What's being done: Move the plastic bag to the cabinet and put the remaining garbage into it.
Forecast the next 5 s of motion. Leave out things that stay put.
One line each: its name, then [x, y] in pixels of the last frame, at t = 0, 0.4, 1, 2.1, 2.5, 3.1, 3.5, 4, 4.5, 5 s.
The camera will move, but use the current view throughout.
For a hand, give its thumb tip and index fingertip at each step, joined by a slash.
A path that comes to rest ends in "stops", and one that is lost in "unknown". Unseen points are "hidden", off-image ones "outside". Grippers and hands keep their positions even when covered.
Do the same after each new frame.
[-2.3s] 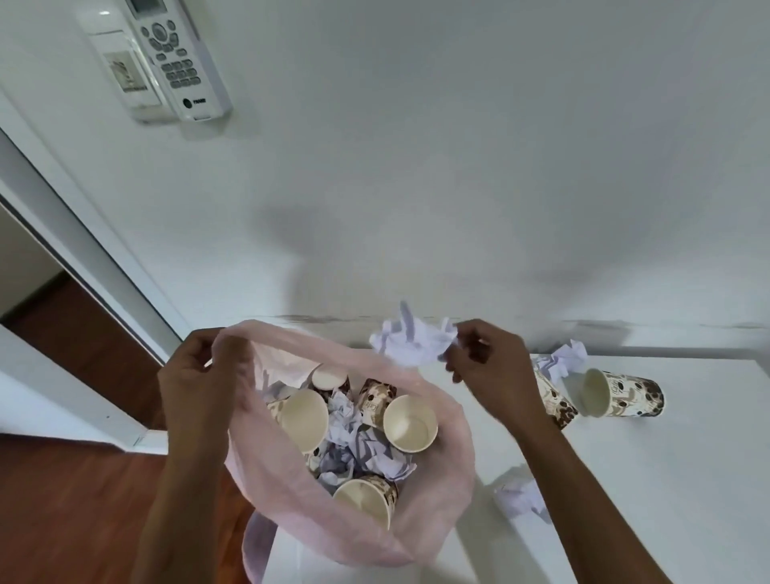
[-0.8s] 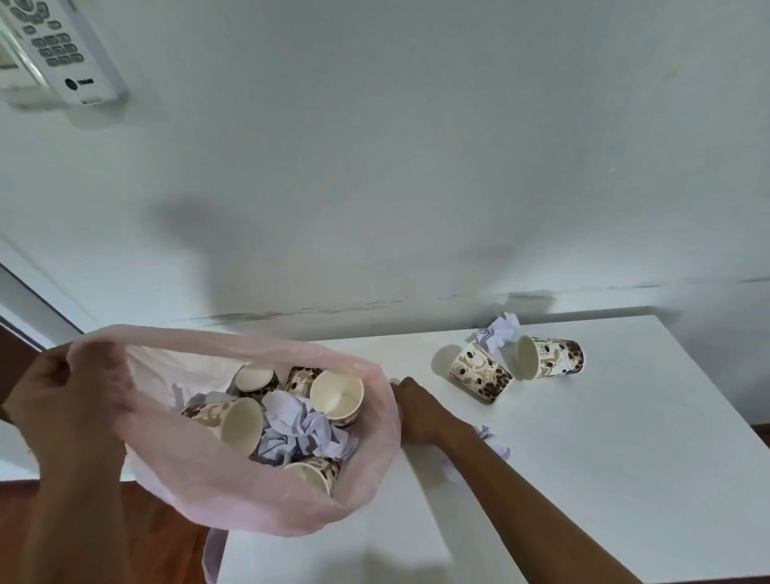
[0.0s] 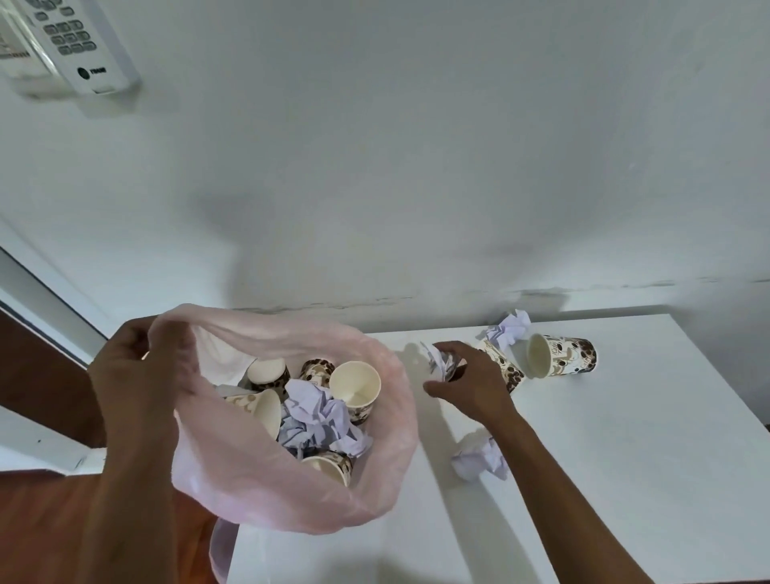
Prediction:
pink plastic bag: [292, 424] [293, 429] [311, 410] [407, 399] [404, 398] [404, 382] [404, 382] [399, 393] [400, 391] [412, 381]
crumpled white paper ball: [440, 362] [304, 409] hidden hidden hidden hidden hidden hidden hidden hidden
crumpled white paper ball: [480, 459] [480, 459] [480, 459] [557, 403] [428, 331] [402, 331] [415, 337] hidden hidden hidden
brown patterned paper cup: [502, 367] [502, 367] [502, 367] [502, 367] [502, 367] [504, 375] [517, 351] [387, 340] [369, 333] [373, 328]
left hand: [173, 326]/[189, 330] [186, 320]/[203, 324] [190, 317]/[204, 322] [310, 320]/[316, 323] [320, 293]/[328, 302] [325, 290]/[335, 297] [310, 291]/[316, 297] [319, 288]/[326, 293] [328, 285]/[334, 289] [338, 280]/[346, 287]
right hand: [426, 390]/[431, 352] [315, 454]/[297, 366] [437, 362]/[436, 368] [538, 431]/[549, 410] [402, 362]/[409, 318] [497, 368]/[509, 346] [504, 374]/[529, 356] [384, 375]/[405, 331] [461, 322]/[461, 312] [562, 380]/[552, 336]

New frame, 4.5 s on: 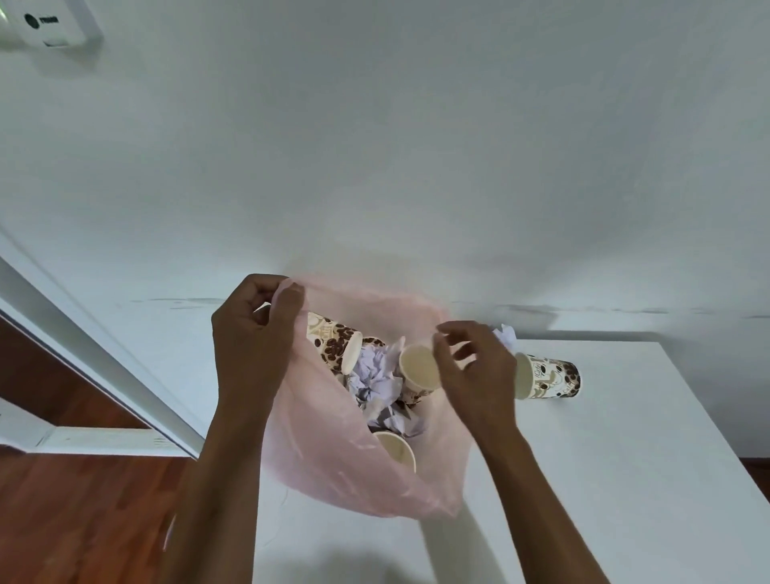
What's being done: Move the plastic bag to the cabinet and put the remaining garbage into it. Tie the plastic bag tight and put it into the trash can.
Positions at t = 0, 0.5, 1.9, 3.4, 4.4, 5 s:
pink plastic bag: [361, 409] [376, 399] [344, 404] [355, 400] [339, 407] [342, 406]
brown patterned paper cup: [332, 343] [338, 338] [311, 334] [346, 335] [337, 336] [331, 348]
brown patterned paper cup: [546, 378] [533, 379] [368, 327] [406, 356] hidden [398, 371]
left hand: [292, 286]/[299, 290] [305, 280]/[313, 289] [276, 274]/[281, 281] [304, 284]/[309, 286] [287, 285]/[290, 288] [260, 289]/[262, 294]
right hand: [439, 337]/[440, 326] [543, 404]/[537, 356] [359, 354]/[381, 305] [460, 322]/[467, 297] [355, 346]/[339, 368] [449, 377]/[452, 393]

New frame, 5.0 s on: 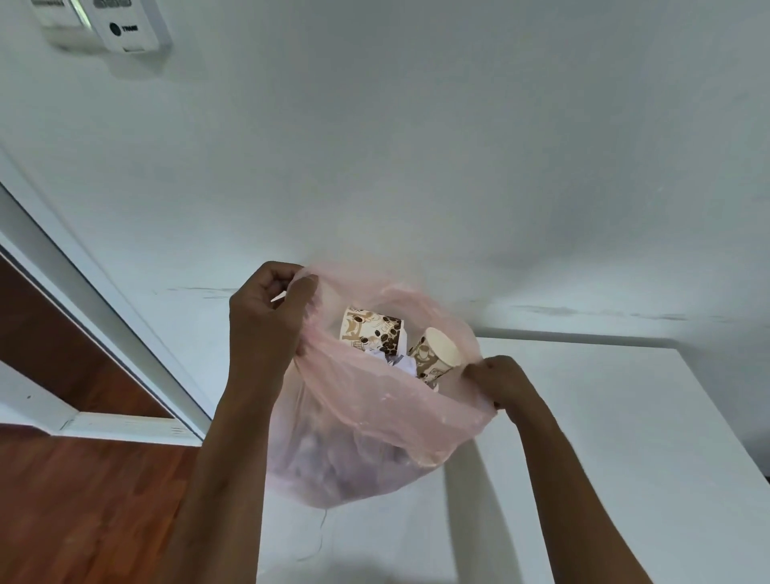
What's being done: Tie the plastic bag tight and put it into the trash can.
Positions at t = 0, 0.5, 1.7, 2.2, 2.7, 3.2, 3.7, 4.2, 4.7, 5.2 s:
pink plastic bag: [373, 391] [389, 337] [433, 348] [455, 352] [447, 349] [426, 346] [423, 337] [425, 372] stops
brown patterned paper cup: [372, 332] [399, 282] hidden hidden hidden hidden hidden hidden hidden hidden
brown patterned paper cup: [434, 355] [475, 280] hidden hidden hidden hidden hidden hidden hidden hidden
left hand: [307, 276]/[311, 280] [279, 287]/[255, 287] [265, 278]/[264, 280] [349, 334]/[339, 257] [371, 266]/[372, 254] [326, 253]/[358, 246] [293, 242]/[311, 236] [312, 239]/[309, 263] [338, 241]/[360, 255] [364, 264]/[353, 278]
right hand: [471, 372]/[474, 387] [524, 281]/[525, 285] [626, 292]/[623, 279] [616, 295]/[592, 291] [624, 289]/[630, 295] [560, 292]/[552, 285] [555, 263]/[530, 247] [535, 266]/[555, 291] [525, 257]/[507, 248] [545, 258]/[536, 272]

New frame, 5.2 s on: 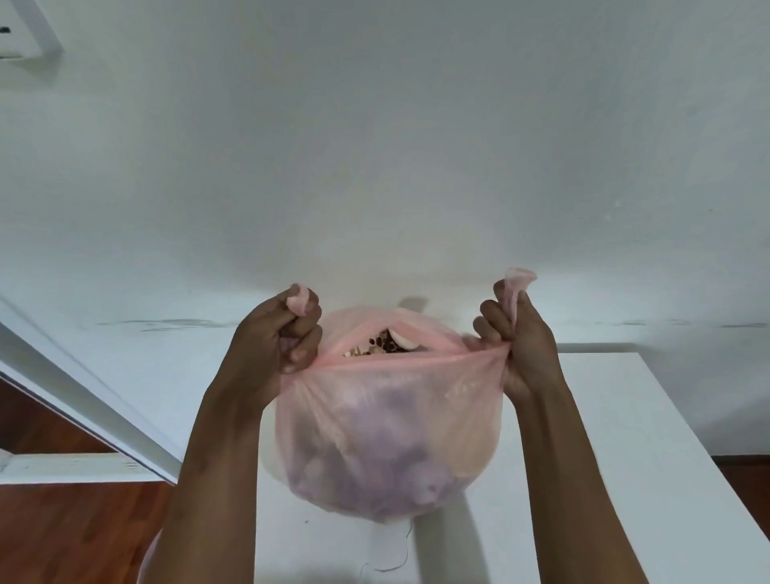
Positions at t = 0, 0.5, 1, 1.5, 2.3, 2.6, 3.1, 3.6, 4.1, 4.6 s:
pink plastic bag: [387, 415] [387, 428] [384, 434] [381, 445] [375, 454] [375, 456] [377, 446] [378, 443] [372, 418] [370, 423]
left hand: [312, 299]/[299, 317] [374, 383]/[368, 350] [356, 311]/[378, 333] [385, 319]/[379, 341] [408, 343]/[407, 343] [393, 326]/[402, 317] [371, 351]/[373, 338] [375, 340]/[390, 337] [305, 341]/[317, 334] [315, 332]/[325, 334]
right hand: [508, 281]/[499, 298] [473, 307]/[464, 322] [451, 324]/[438, 312] [410, 322]/[417, 325] [381, 368]/[369, 360] [377, 348]/[380, 354] [394, 355]/[378, 347] [393, 345]/[387, 335] [429, 371]/[426, 368] [439, 305]/[456, 278]

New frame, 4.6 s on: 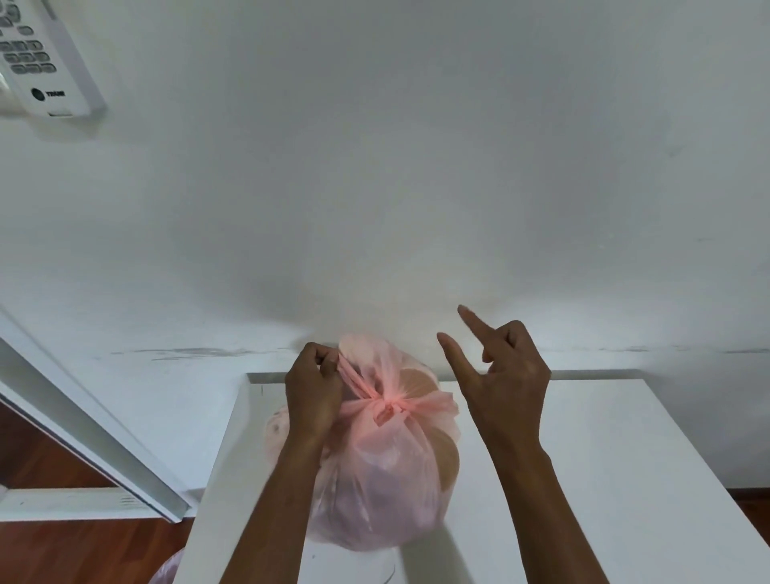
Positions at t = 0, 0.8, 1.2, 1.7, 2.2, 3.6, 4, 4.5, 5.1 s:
pink plastic bag: [379, 452] [380, 450] [379, 450] [379, 451] [379, 450] [370, 450] [351, 452] [352, 420] [346, 433]
left hand: [325, 360]/[334, 363] [326, 357]/[334, 360] [326, 357]/[334, 360] [327, 356]/[334, 360] [325, 358]/[334, 362] [319, 355]/[327, 359] [298, 356]/[305, 360] [269, 363]/[279, 358] [269, 369]/[278, 378]
right hand: [446, 333]/[462, 308] [428, 356]/[439, 335] [426, 362]/[431, 348] [424, 365]/[430, 351] [418, 368]/[424, 356] [378, 390]/[401, 361] [376, 400]/[384, 396] [398, 390]/[404, 393] [390, 389]/[392, 378]

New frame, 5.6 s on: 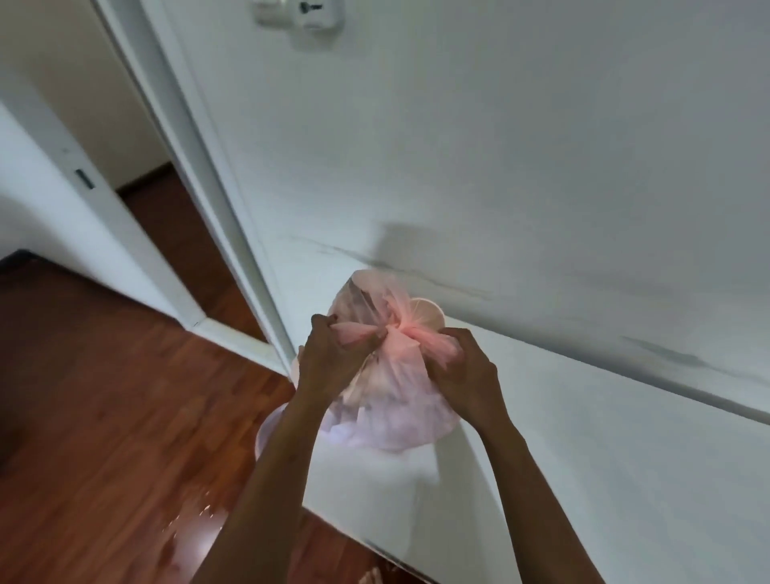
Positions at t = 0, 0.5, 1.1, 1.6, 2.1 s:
pink plastic bag: [383, 367] [202, 350] [231, 393] [287, 424] [298, 438]
left hand: [387, 328]/[341, 323] [187, 320]/[154, 322] [222, 391]/[212, 391] [279, 426]/[276, 416] [291, 439]/[292, 441]
right hand: [415, 350]/[429, 332] [251, 329]/[251, 329] [252, 392]/[261, 382] [290, 434]/[298, 427] [293, 453]/[305, 453]

